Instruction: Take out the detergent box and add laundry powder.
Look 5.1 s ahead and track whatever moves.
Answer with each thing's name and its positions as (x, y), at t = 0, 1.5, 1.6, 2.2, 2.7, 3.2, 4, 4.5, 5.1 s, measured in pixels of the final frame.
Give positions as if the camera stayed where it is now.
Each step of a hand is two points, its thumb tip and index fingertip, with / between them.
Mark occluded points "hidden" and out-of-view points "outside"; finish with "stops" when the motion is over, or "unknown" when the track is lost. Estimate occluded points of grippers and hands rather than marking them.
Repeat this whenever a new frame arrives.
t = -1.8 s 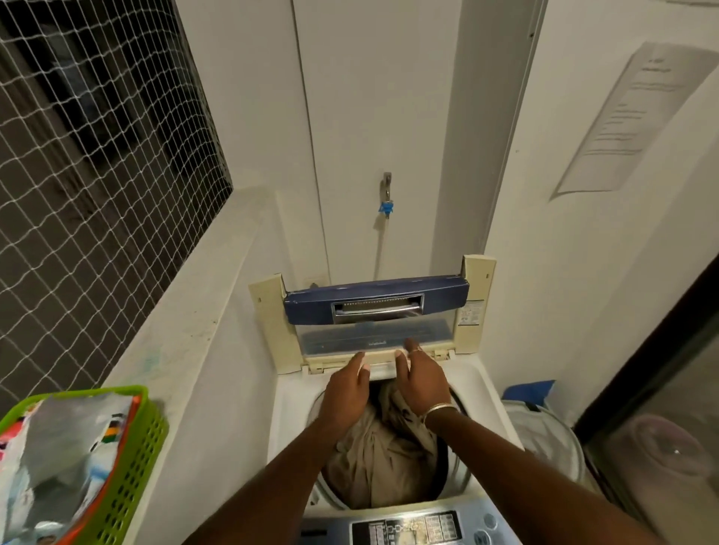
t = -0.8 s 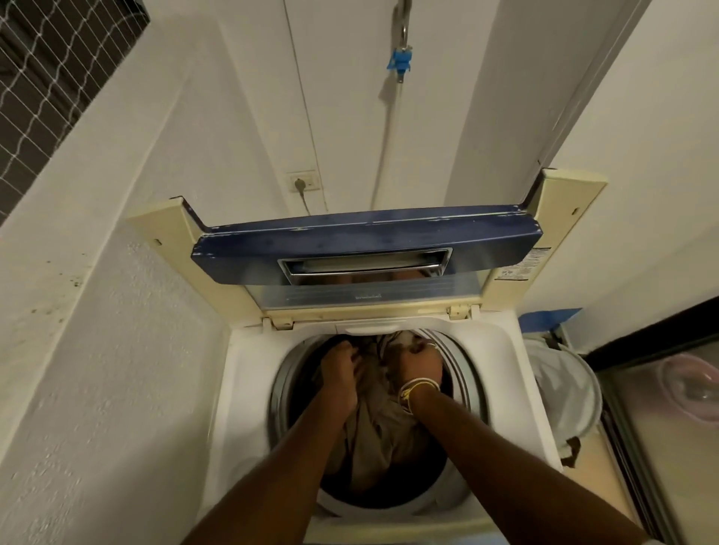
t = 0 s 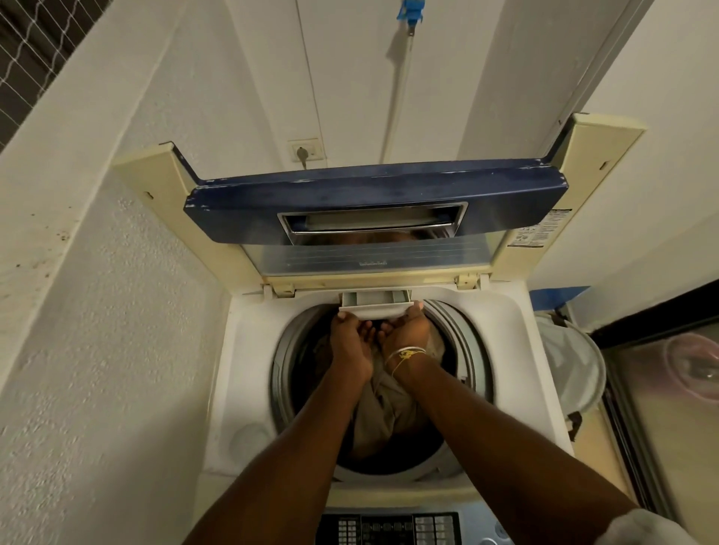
white detergent drawer: (376, 303) (270, 355) (201, 362) outside outside outside outside stops
left hand: (353, 315)/(360, 311) (230, 376)/(244, 349) (171, 402)/(160, 362) outside outside outside unknown
right hand: (413, 304)/(394, 314) (337, 347)/(331, 346) (287, 333)/(278, 330) outside outside outside unknown

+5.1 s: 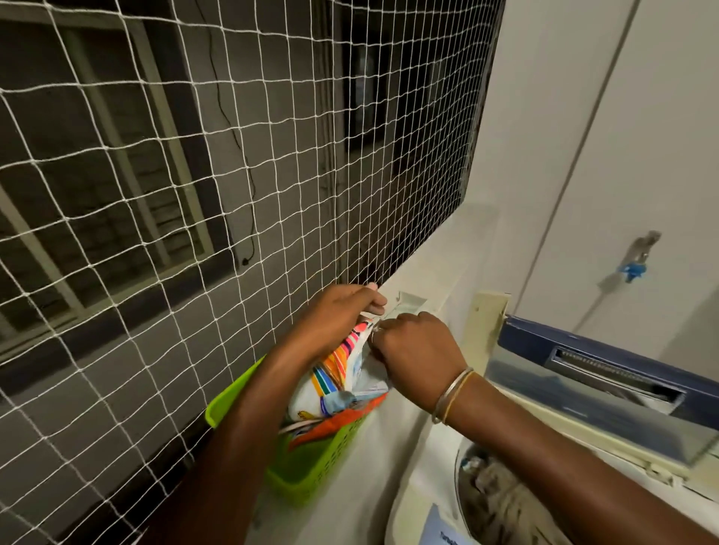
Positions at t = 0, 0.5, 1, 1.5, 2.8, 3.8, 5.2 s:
small spoon: hidden hidden hidden hidden hidden (398, 339) (413, 309)
left hand: (372, 287)/(385, 304) (362, 285)/(379, 302) (361, 286)/(378, 303) (360, 284)/(379, 301) (365, 276)/(383, 295) (395, 257)/(400, 276) (385, 284)/(386, 298)
right hand: (389, 357)/(389, 359) (354, 355)/(358, 352) (357, 348)/(357, 348) (357, 349)/(356, 356) (401, 332)/(389, 336) (439, 299)/(430, 310) (437, 287)/(434, 293)

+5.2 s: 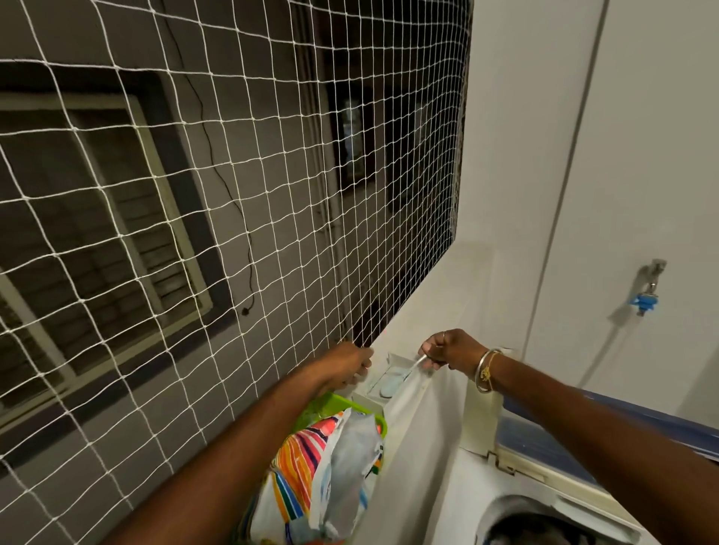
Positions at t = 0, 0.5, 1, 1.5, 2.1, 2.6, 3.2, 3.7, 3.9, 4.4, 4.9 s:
colorful laundry powder bag: (320, 478) (320, 478) (320, 478) (320, 478) (320, 478) (309, 476) (303, 482) (303, 477) (306, 474) (317, 475) (317, 475)
small spoon: (402, 375) (409, 370) (416, 354) (418, 366) (367, 452) hidden hidden hidden (353, 463) (372, 447) (400, 392)
left hand: (369, 351)/(371, 366) (373, 352)/(374, 364) (373, 351)/(375, 361) (370, 342)/(379, 356) (372, 342)/(383, 361) (356, 362)/(374, 394) (341, 395)/(341, 437) (339, 393)/(342, 432) (341, 381)/(353, 412) (367, 344)/(382, 368) (385, 327)/(389, 346)
right hand: (427, 348)/(424, 356) (437, 337)/(431, 346) (437, 324)/(430, 332) (455, 331)/(446, 337) (371, 432)/(364, 440) (333, 461)/(328, 461) (325, 460)/(321, 453) (349, 445)/(339, 465) (360, 433)/(354, 447) (414, 406)/(407, 413) (446, 359)/(437, 362)

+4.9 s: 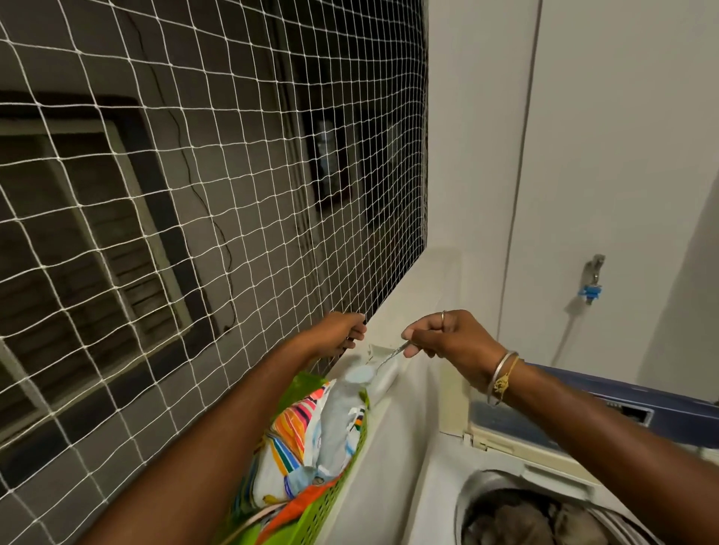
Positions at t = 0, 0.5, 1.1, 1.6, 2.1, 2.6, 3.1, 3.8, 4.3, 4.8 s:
small spoon: (376, 364) (383, 341) (383, 361) (388, 351) (392, 337) (392, 363) (345, 408) hidden hidden hidden
left hand: (363, 317)/(367, 333) (361, 331)/(359, 348) (361, 339)/(359, 353) (363, 337)/(364, 356) (365, 333)/(369, 350) (349, 335)/(363, 361) (335, 343)/(355, 372) (343, 337)/(363, 365) (346, 320)/(366, 340) (385, 273)/(393, 286)
right hand: (413, 333)/(406, 337) (408, 318)/(406, 322) (404, 338)/(400, 341) (408, 324)/(402, 330) (410, 317)/(404, 322) (430, 337)/(420, 339) (354, 392)/(347, 395) (327, 421)/(343, 425) (333, 394)/(346, 402) (394, 326)/(392, 335)

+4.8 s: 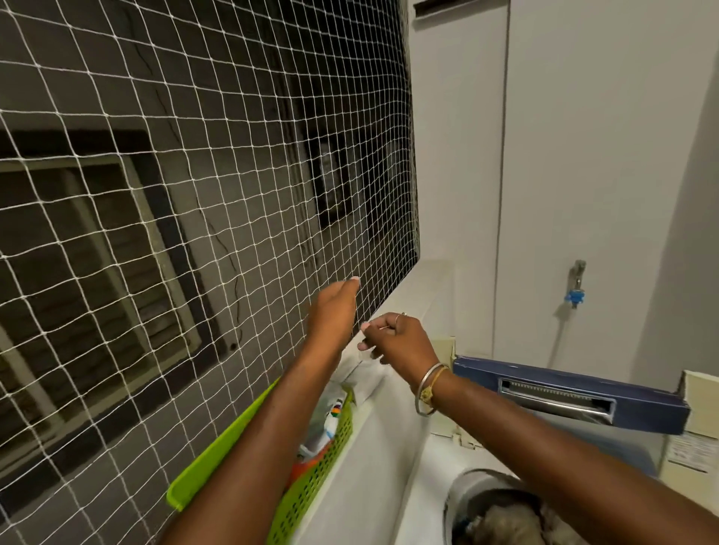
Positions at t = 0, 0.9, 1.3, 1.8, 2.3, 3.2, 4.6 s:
white detergent drawer: (362, 372) (381, 357) (369, 366) (380, 360) (425, 377) (548, 493) (541, 492)
left hand: (357, 279)/(364, 290) (362, 348)/(343, 349) (357, 368)/(339, 374) (369, 373)/(347, 367) (400, 385)/(387, 367) (518, 489)/(525, 483) (514, 480)/(511, 481)
right hand: (367, 325)/(366, 333) (399, 346)/(392, 337) (380, 348)/(382, 348) (401, 349)/(397, 348) (451, 368)/(457, 375) (585, 500)/(579, 490) (573, 490)/(566, 503)

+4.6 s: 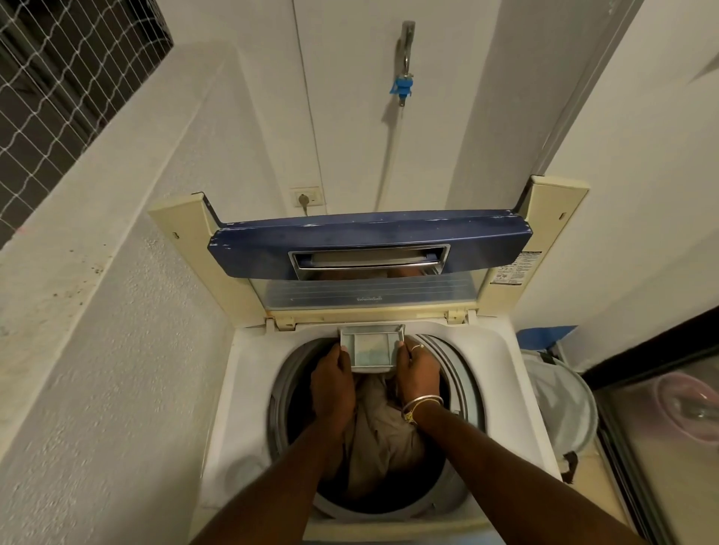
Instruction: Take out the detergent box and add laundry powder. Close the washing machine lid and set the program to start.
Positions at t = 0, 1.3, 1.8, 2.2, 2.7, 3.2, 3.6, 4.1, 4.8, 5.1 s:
left hand: (343, 349)/(341, 345) (339, 340)/(346, 356) (340, 338)/(347, 357) (339, 336)/(346, 360) (340, 336)/(347, 351) (339, 335)/(345, 348) (337, 335)/(343, 349) (338, 334)/(345, 351) (342, 329)/(340, 333) (342, 332)/(344, 335)
right hand: (402, 338)/(396, 352) (403, 335)/(397, 351) (404, 332)/(399, 351) (405, 331)/(401, 347) (405, 332)/(397, 348) (404, 330)/(397, 345) (404, 330)/(398, 343) (404, 328)/(399, 338) (401, 330)/(398, 339) (401, 329)/(403, 337)

